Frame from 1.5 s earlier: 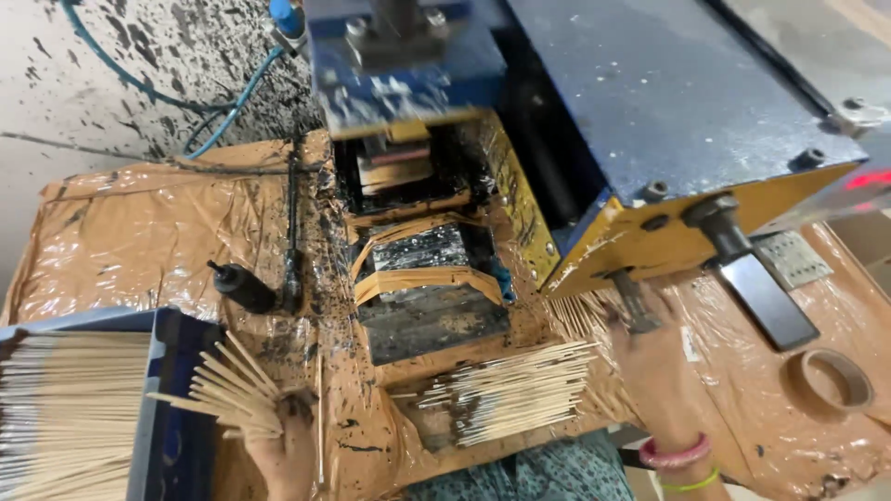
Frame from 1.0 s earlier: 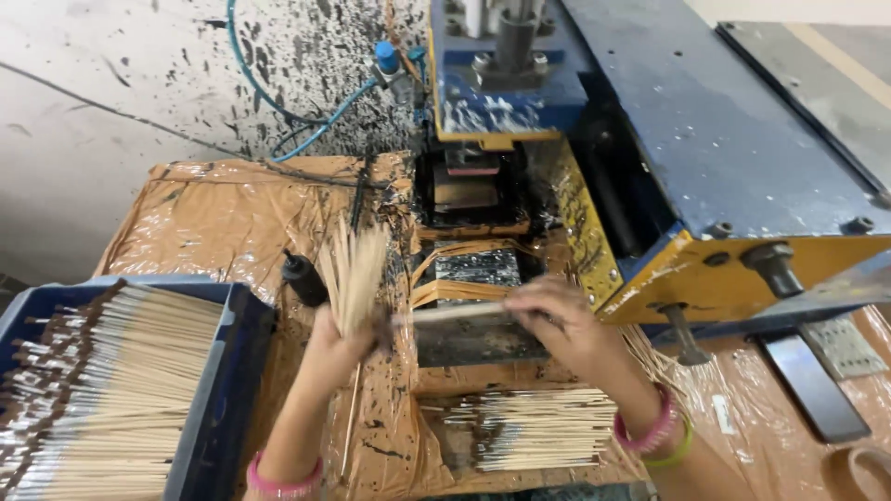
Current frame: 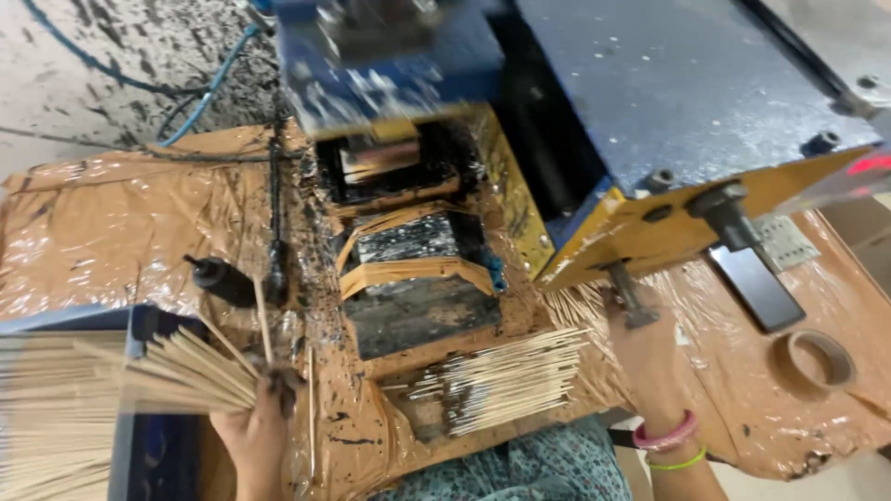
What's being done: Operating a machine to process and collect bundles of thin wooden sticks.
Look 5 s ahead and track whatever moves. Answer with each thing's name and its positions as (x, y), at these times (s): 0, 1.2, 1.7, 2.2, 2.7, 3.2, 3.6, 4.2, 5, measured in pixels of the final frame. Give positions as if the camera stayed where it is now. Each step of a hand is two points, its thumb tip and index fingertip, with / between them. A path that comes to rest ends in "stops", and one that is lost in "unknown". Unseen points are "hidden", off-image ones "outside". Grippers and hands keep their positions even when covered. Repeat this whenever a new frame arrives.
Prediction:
bundle of thin wooden sticks: (195, 373) (282, 262) (352, 391) (270, 220) (282, 239) (380, 382) (282, 261) (289, 232) (349, 367)
thin wooden stick: hidden hidden hidden hidden hidden hidden (394, 292) (411, 251) hidden
left hand: (277, 375)/(282, 371) (327, 293)/(338, 293) (335, 373)/(325, 353) (326, 264)/(333, 269) (332, 275)/(342, 278) (349, 392)/(355, 385) (311, 304)/(324, 313) (337, 277)/(347, 292) (361, 362)/(361, 372)
right hand: (607, 302)/(612, 287) (490, 260)/(480, 259) (541, 346)/(533, 301) (475, 261)/(442, 248) (495, 261)/(488, 253) (546, 339)/(536, 306) (480, 285)/(462, 273) (497, 257)/(486, 249) (493, 319)/(481, 305)

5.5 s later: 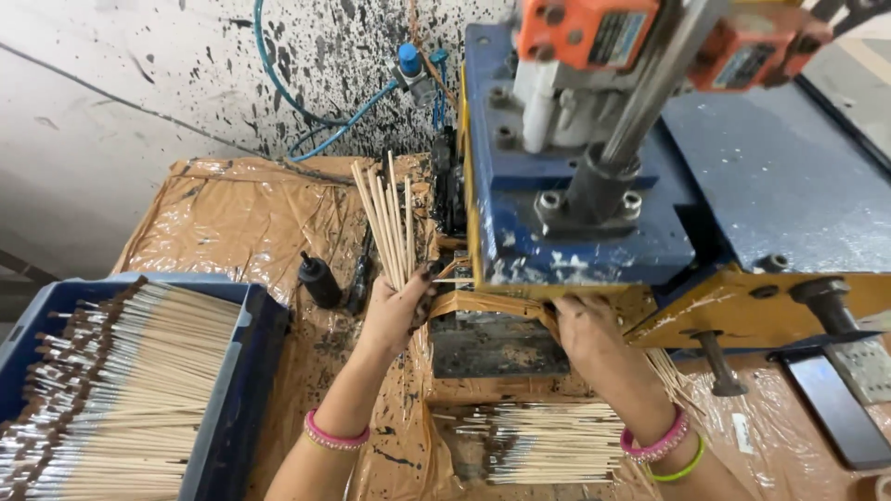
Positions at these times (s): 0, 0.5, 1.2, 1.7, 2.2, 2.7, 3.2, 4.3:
bundle of thin wooden sticks: (390, 234) (400, 365) (367, 257) (395, 228) (311, 348) (361, 227) (396, 225) (370, 217)
thin wooden stick: (480, 281) (568, 317) hidden hidden hidden hidden hidden hidden
thin wooden stick: hidden hidden (469, 299) (481, 277) hidden hidden hidden hidden
left hand: (426, 273)/(426, 279) (390, 380)/(400, 371) (395, 301)/(403, 306) (422, 268)/(424, 281) (367, 365)/(371, 360) (395, 278)/(400, 288) (425, 266)/(426, 286) (403, 273)/(408, 284)
right hand: (563, 303)/(547, 289) (636, 361)/(633, 344) (543, 312)/(529, 298) (562, 307)/(558, 311) (655, 368)/(666, 352) (540, 304)/(522, 286) (559, 305)/(557, 297) (547, 290)/(527, 272)

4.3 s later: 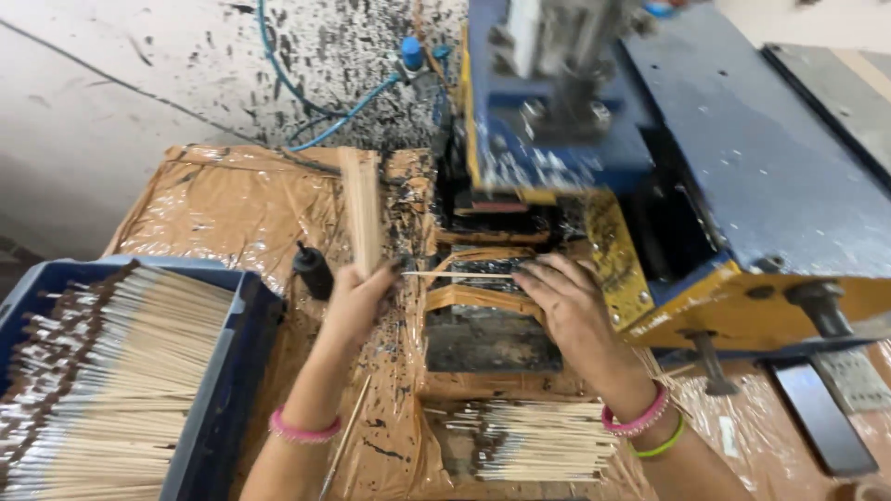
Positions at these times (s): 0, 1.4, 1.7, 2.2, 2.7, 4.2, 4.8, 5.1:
bundle of thin wooden sticks: (362, 216) (353, 231) (391, 222) (370, 346) (436, 387) (481, 384) (392, 208) (391, 218)
thin wooden stick: hidden (460, 280) (483, 273) (554, 298) hidden hidden hidden hidden
left hand: (396, 274)/(400, 285) (392, 277)/(396, 290) (418, 262)/(424, 273) (374, 364)/(378, 344) (416, 403)/(414, 397) (428, 394)/(428, 395) (413, 256)/(416, 273) (405, 262)/(417, 277)
right hand: (544, 295)/(524, 276) (539, 304)/(517, 282) (558, 298)/(540, 273) (622, 336)/(618, 326) (544, 371)/(537, 355) (566, 374)/(560, 356) (552, 292)/(534, 269) (563, 291)/(554, 285)

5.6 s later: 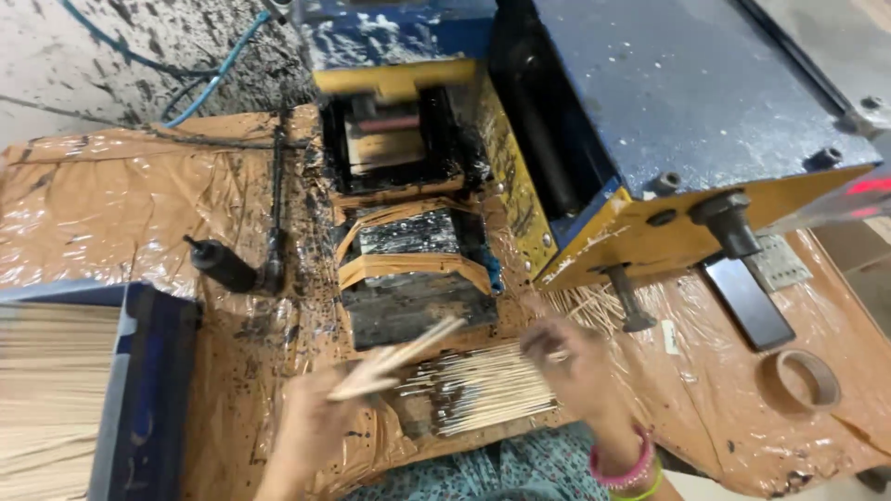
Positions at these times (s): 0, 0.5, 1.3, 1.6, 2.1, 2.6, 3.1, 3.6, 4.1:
bundle of thin wooden sticks: (390, 362) (286, 203) (265, 313) (440, 372) (284, 208) (302, 221) (409, 358) (273, 220) (260, 335)
thin wooden stick: hidden hidden hidden hidden hidden hidden (458, 357) (389, 264) (431, 297)
left hand: (361, 390)/(369, 383) (322, 259)/(332, 278) (298, 352)/(302, 336) (399, 390)/(398, 396) (329, 253)/(336, 260) (314, 269)/(331, 271) (376, 380)/(377, 383) (308, 264)/(321, 267) (307, 334)/(322, 333)
right hand: (538, 344)/(536, 305) (475, 266)/(440, 244) (594, 304)/(590, 292) (499, 362)/(492, 350) (484, 256)/(449, 234) (504, 267)/(491, 252) (532, 342)/(532, 318) (469, 275)/(449, 261) (514, 306)/(497, 290)

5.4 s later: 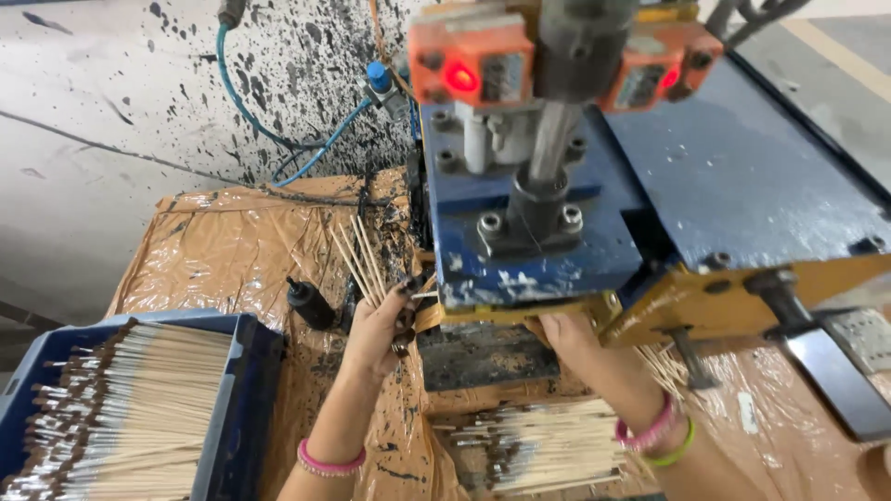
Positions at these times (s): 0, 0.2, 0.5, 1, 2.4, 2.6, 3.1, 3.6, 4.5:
bundle of thin wooden sticks: (359, 264) (348, 271) (292, 368) (377, 320) (449, 371) (362, 278) (366, 256) (306, 363) hidden
thin wooden stick: hidden hidden hidden hidden (502, 384) (450, 312) (445, 288) hidden hidden
left hand: (403, 284)/(404, 302) (385, 295)/(393, 305) (333, 392)/(346, 385) (389, 355)/(401, 368) (434, 403)/(433, 417) (384, 314)/(386, 335) (399, 287)/(401, 305) (330, 386)/(337, 383) (389, 289)/(395, 309)
right hand: (543, 302)/(537, 290) (550, 300)/(547, 290) (660, 376)/(677, 385) (532, 356)/(519, 344) (552, 386)/(542, 373) (526, 326)/(503, 312) (542, 310)/(543, 309) (664, 368)/(668, 349) (537, 310)/(518, 286)

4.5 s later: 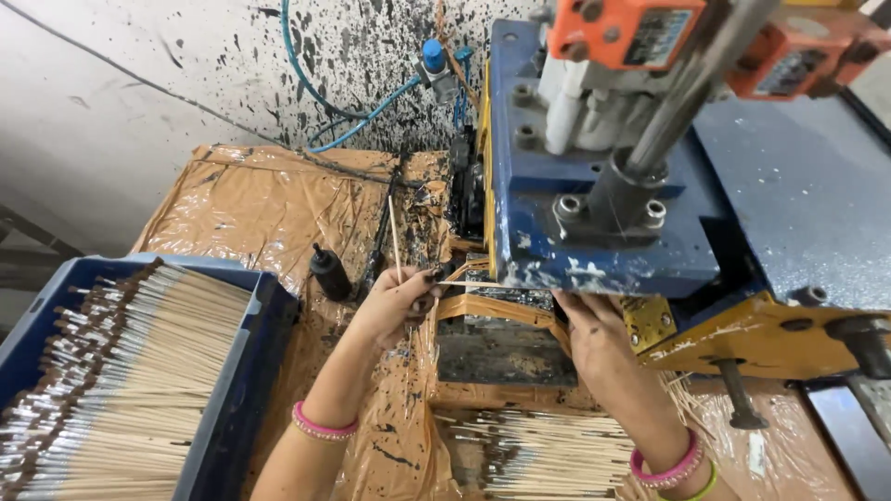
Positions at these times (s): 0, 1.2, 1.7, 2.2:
thin wooden stick: (395, 239) (481, 309) (481, 287) (662, 386)
left hand: (429, 274)/(432, 295) (423, 302)/(424, 325) (437, 275)/(443, 298) (343, 424)/(332, 420)
right hand: (575, 319)/(559, 292) (552, 325)/(533, 308) (569, 322)/(566, 301) (699, 395)/(699, 380)

